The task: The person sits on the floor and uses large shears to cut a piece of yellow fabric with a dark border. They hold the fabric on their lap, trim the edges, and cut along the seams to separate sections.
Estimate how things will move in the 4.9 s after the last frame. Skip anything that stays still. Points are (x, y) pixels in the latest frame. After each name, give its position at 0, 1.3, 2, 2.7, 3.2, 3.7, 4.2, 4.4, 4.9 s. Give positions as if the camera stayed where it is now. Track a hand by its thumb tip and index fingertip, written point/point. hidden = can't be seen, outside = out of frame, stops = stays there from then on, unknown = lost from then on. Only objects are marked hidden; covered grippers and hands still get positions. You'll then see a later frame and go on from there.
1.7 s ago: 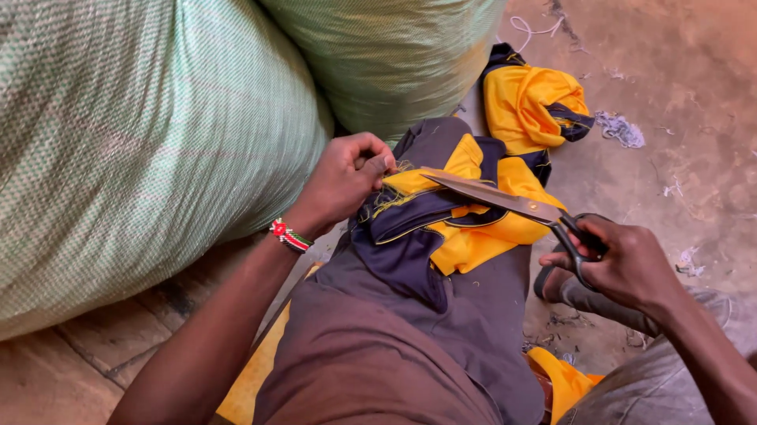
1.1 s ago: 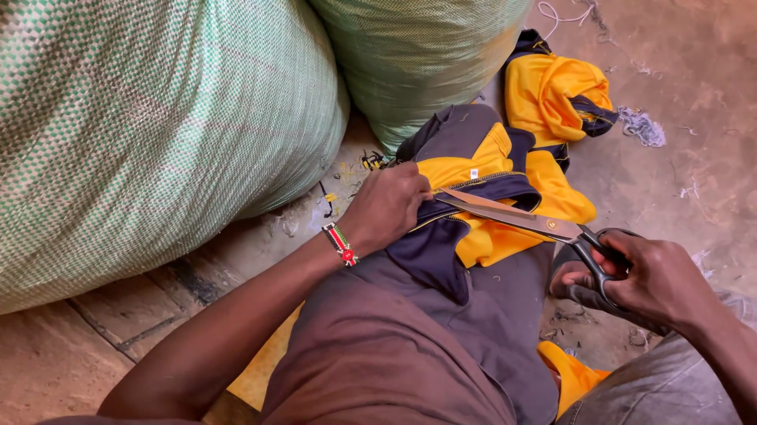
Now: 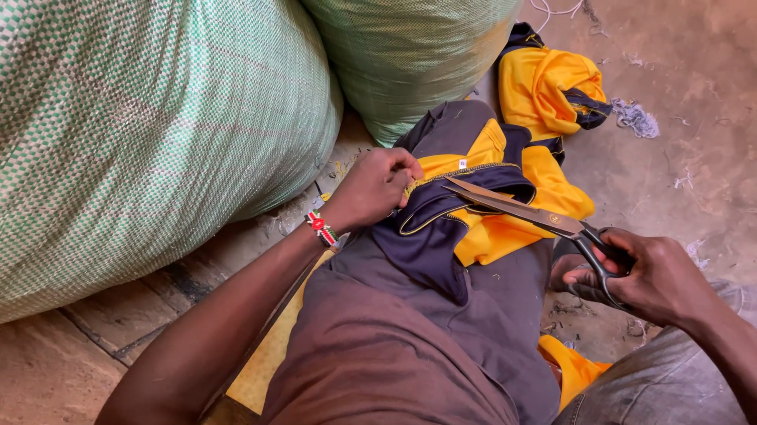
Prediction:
large black-handled shears: (552, 220) (509, 190) (507, 191) (493, 161) (531, 162) (548, 157) (507, 164) (507, 164) (539, 153)
left hand: (405, 179)/(416, 183) (385, 180)/(392, 178) (384, 183)/(386, 184) (381, 194)/(391, 194) (386, 211)/(400, 184) (388, 200)/(390, 200) (381, 205)/(381, 205) (380, 206)/(381, 208) (387, 212)/(386, 216)
right hand: (569, 284)/(619, 278) (546, 236)/(573, 221) (543, 244)/(577, 221) (595, 179)/(582, 151) (607, 212)/(635, 162) (629, 207)/(661, 160) (595, 191)/(610, 149) (614, 163)/(614, 157) (617, 201)/(647, 156)

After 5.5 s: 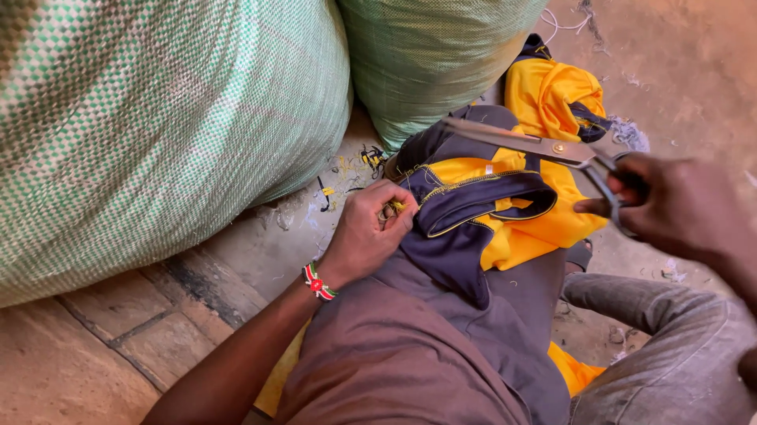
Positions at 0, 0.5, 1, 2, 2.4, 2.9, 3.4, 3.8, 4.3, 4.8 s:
large black-handled shears: (557, 149) (565, 166) (550, 165) (555, 164) (555, 164) (565, 199) (550, 219) (552, 216) (561, 163) (538, 167)
yellow and navy garment: (492, 213) (481, 214) (471, 212) (470, 211) (470, 211) (485, 217) (483, 226) (483, 224) (470, 218) (481, 222)
left hand: (410, 213)/(409, 214) (442, 225)/(443, 225) (441, 227)/(443, 226) (435, 227)/(439, 227) (431, 223)/(432, 225) (408, 217)/(408, 218) (411, 219)/(410, 218) (395, 212)/(398, 208) (354, 187)/(355, 172) (426, 197)/(434, 193)
right hand: (584, 214)/(632, 203) (536, 210)/(558, 224) (525, 206)/(544, 220) (529, 209)/(548, 221) (530, 208)/(548, 222) (580, 267)/(625, 252) (601, 286)/(651, 257) (625, 264)/(643, 261) (530, 222)/(543, 197) (503, 219)/(526, 220)

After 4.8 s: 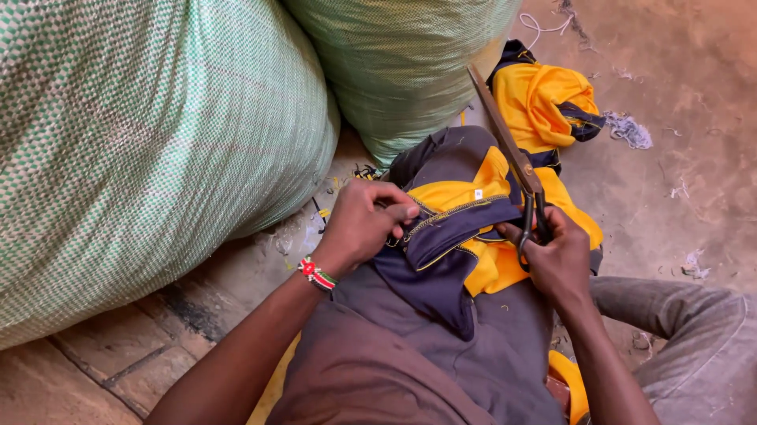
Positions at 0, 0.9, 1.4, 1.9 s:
large black-handled shears: (525, 172) (536, 174) (533, 178) (547, 186)
left hand: (410, 214)/(418, 210) (332, 181)/(336, 177) (365, 210)/(363, 202) (272, 198)/(298, 225)
right hand: (495, 228)/(519, 227) (513, 227)/(532, 233) (512, 233)/(525, 230) (524, 239)/(536, 240)

